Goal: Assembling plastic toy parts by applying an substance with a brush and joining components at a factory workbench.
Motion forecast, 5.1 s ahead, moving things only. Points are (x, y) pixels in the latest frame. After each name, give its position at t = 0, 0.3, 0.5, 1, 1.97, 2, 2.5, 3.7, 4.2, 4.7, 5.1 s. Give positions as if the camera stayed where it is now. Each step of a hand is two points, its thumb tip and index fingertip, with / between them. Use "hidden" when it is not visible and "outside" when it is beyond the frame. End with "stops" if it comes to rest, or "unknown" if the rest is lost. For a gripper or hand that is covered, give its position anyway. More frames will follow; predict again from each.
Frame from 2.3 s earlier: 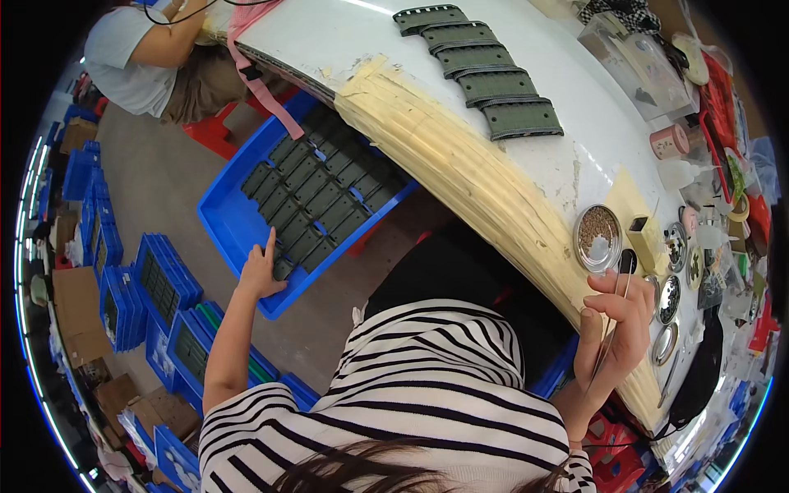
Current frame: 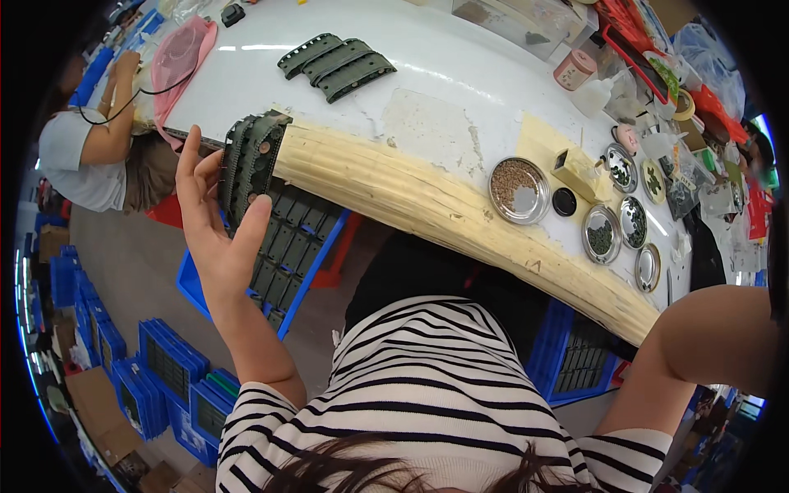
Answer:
stack of dark green plastic parts: (251, 166) (259, 165) (215, 190) (226, 295) (236, 284) (238, 283) (244, 290) (247, 294) (251, 299) hidden hidden
stack of dark green plastic parts: (349, 69) (349, 69) (349, 69) (349, 69) (349, 69) (349, 69) (349, 69) (349, 69) (349, 69) (349, 69) (364, 77)
metal tweezers: hidden hidden hidden hidden hidden hidden hidden hidden hidden (728, 268) (695, 298)
left hand: (264, 197)/(198, 129) (267, 195)/(205, 134) (223, 212)/(168, 179) (232, 312)/(205, 272) (240, 306)/(219, 274) (241, 305)/(219, 273) (256, 316)/(225, 274) (255, 319)/(226, 268) (263, 324)/(238, 277) (256, 139)/(230, 113) (367, 99)/(357, 55)

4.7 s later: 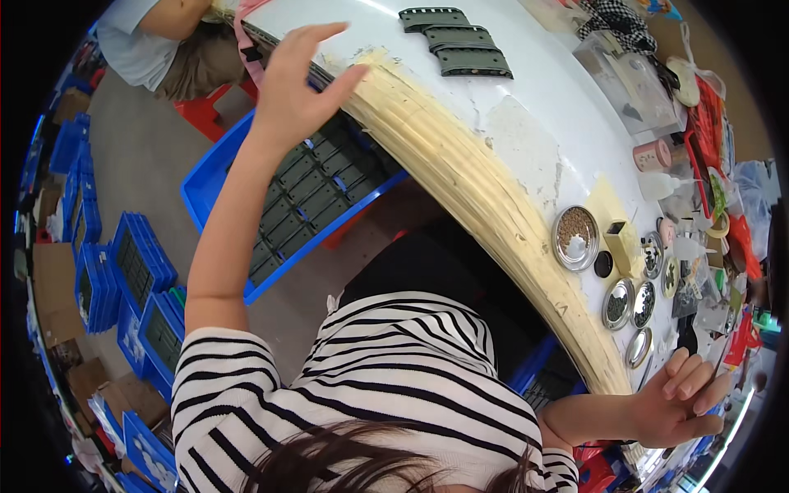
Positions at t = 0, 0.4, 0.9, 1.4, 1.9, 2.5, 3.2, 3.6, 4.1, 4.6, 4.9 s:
stack of dark green plastic parts: (469, 52) (482, 70) (426, 64) (217, 191) (231, 198) (228, 197) (224, 197) (224, 197) (224, 197) hidden hidden
dark green plastic part: (433, 18) (433, 18) (433, 18) (433, 18) (433, 18) (433, 18) (195, 141) (216, 175) (213, 179) hidden hidden
metal tweezers: (715, 373) (683, 387) (680, 382) (674, 384) (668, 382) (666, 386) (661, 376) (636, 380) (643, 387) stops
left hand: (356, 72)/(342, 32) (476, 90)/(486, 47) (407, 95)/(425, 6) (218, 207)/(205, 167) (227, 219)/(221, 180) (375, 34)/outside (188, 156)/(184, 142) (204, 179)/(205, 178) (208, 157)/(207, 150) (452, 176)/(471, 170) (519, 283)/(533, 289)
right hand: (716, 427)/(694, 408) (703, 417)/(676, 397) (697, 416)/(668, 395) (700, 409)/(667, 390) (699, 410)/(664, 391) (691, 417)/(658, 392) (681, 423)/(649, 391) (660, 438)/(625, 405) (669, 404)/(663, 402) (656, 410)/(652, 415) (655, 403)/(655, 398)

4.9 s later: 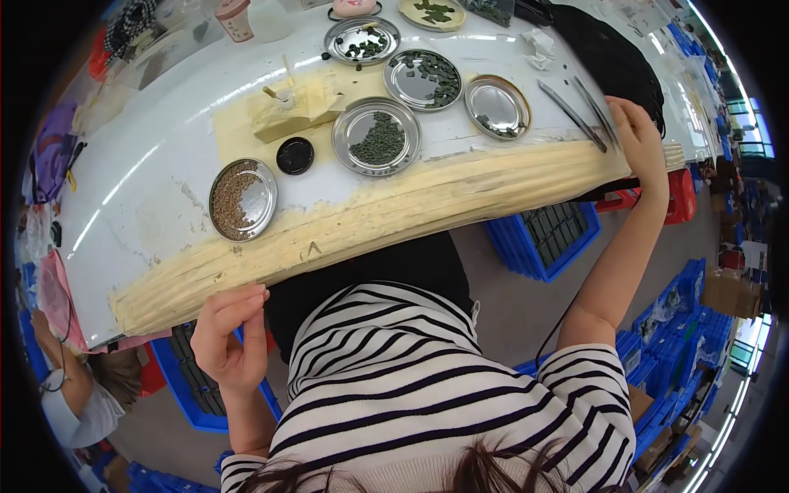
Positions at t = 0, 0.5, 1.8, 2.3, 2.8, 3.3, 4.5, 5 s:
blue tray of green parts: (556, 230) (556, 230) (552, 217) (544, 221) (528, 228) (519, 231) (505, 256) (499, 257)
left hand: (252, 304)/(255, 299) (354, 296)/(361, 291) (420, 275)/(425, 269) (417, 271)/(418, 266) (415, 270)/(418, 266) (478, 241)/(474, 233) (460, 230)/(453, 228) (467, 228)/(464, 226)
right hand: (621, 107)/(616, 101) (702, 291)/(672, 293) (551, 267)/(547, 270) (532, 282)/(534, 278) (505, 294)/(505, 289) (481, 298)/(479, 293) (484, 322)/(479, 331) (540, 272)/(547, 271)

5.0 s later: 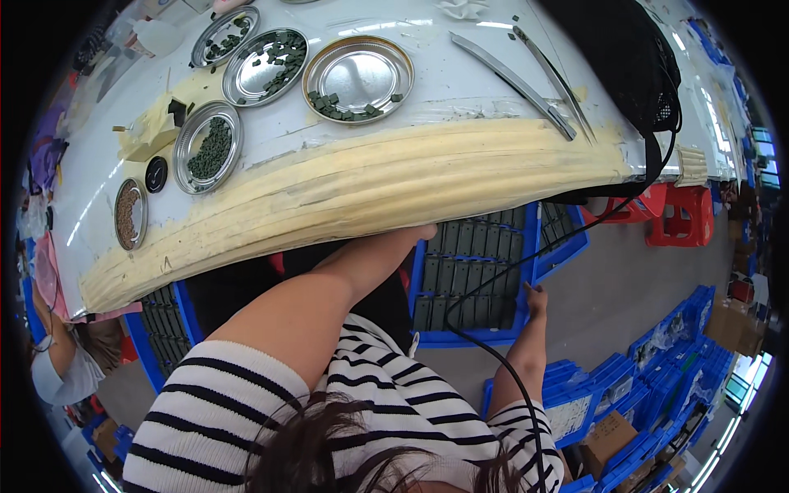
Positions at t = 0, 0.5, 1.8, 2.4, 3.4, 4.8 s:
blue tray of green parts: (471, 263) (501, 275) (634, 350) (664, 307) (698, 331) (89, 380)
left hand: (428, 229)/(427, 226) (457, 248)/(464, 241) (613, 207)/(639, 312) (655, 187)/(657, 221) (708, 354)/(690, 329) unknown
right hand: (523, 281)/(532, 281) (540, 323)/(539, 336) (645, 416)/(644, 424) (693, 365)/(682, 382) (706, 409)/(706, 400) unknown

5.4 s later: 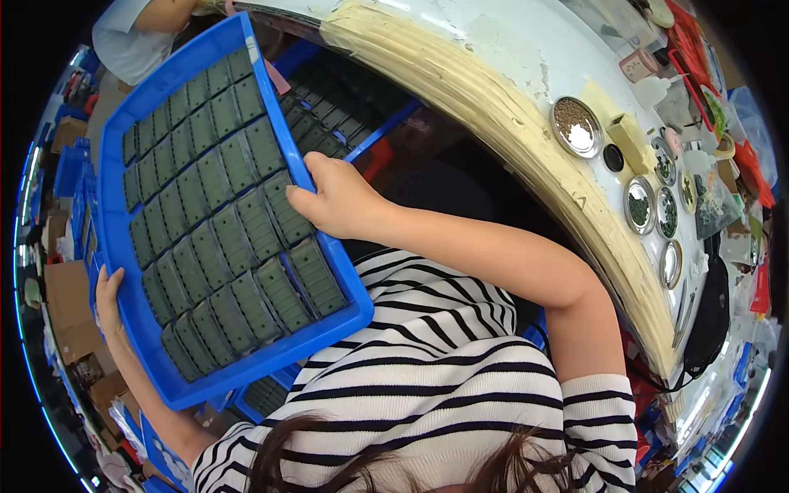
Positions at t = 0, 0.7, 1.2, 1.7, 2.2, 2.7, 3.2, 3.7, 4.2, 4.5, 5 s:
blue tray of green parts: (216, 210) (219, 197) (248, 179) (249, 171) (250, 165) (250, 153) (252, 156) (264, 148) stops
left hand: (117, 267)/(119, 258) (141, 214)/(138, 220) (175, 172)/(168, 175) (177, 150)/(166, 165) (183, 135)/(175, 147) (203, 101)/(194, 103) (210, 102)/(198, 99) (216, 64)/(201, 66) (195, 69)/(191, 67) (188, 59)/(187, 58) (207, 84)/(201, 94)
right hand: (291, 190)/(308, 186) (286, 219)/(298, 214) (308, 252)/(310, 255) (305, 226)/(317, 242) (338, 138)/(341, 150) (343, 143)/(336, 154) (346, 143)/(340, 160) (371, 169)/(369, 174) (525, 297)/(508, 280) (553, 318)/(540, 303) (505, 251)/(502, 266)

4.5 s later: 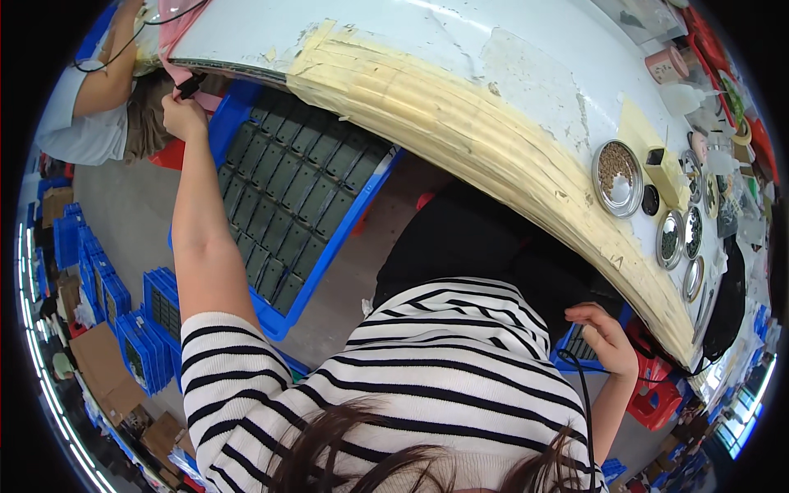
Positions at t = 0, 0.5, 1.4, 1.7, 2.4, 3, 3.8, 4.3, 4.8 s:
pink strap with black buckle: (190, 86) (192, 88) (179, 100) (193, 98) hidden hidden (196, 81) stops
left hand: (179, 96)/(177, 95) (206, 110)/(203, 119) (200, 94)/(203, 101) (197, 115)/(177, 129) (353, 168)/(338, 181) (441, 198)/(425, 198) (487, 267)/(474, 262) (309, 289)/(317, 287) (290, 241)/(296, 237)
right hand: (582, 332)/(572, 315) (542, 278)/(538, 290) (374, 182)/(380, 191) (386, 189)/(391, 193) (573, 386)/(570, 390) (623, 447)/(624, 450) outside (509, 289)/(490, 289) (371, 163)/(395, 166)

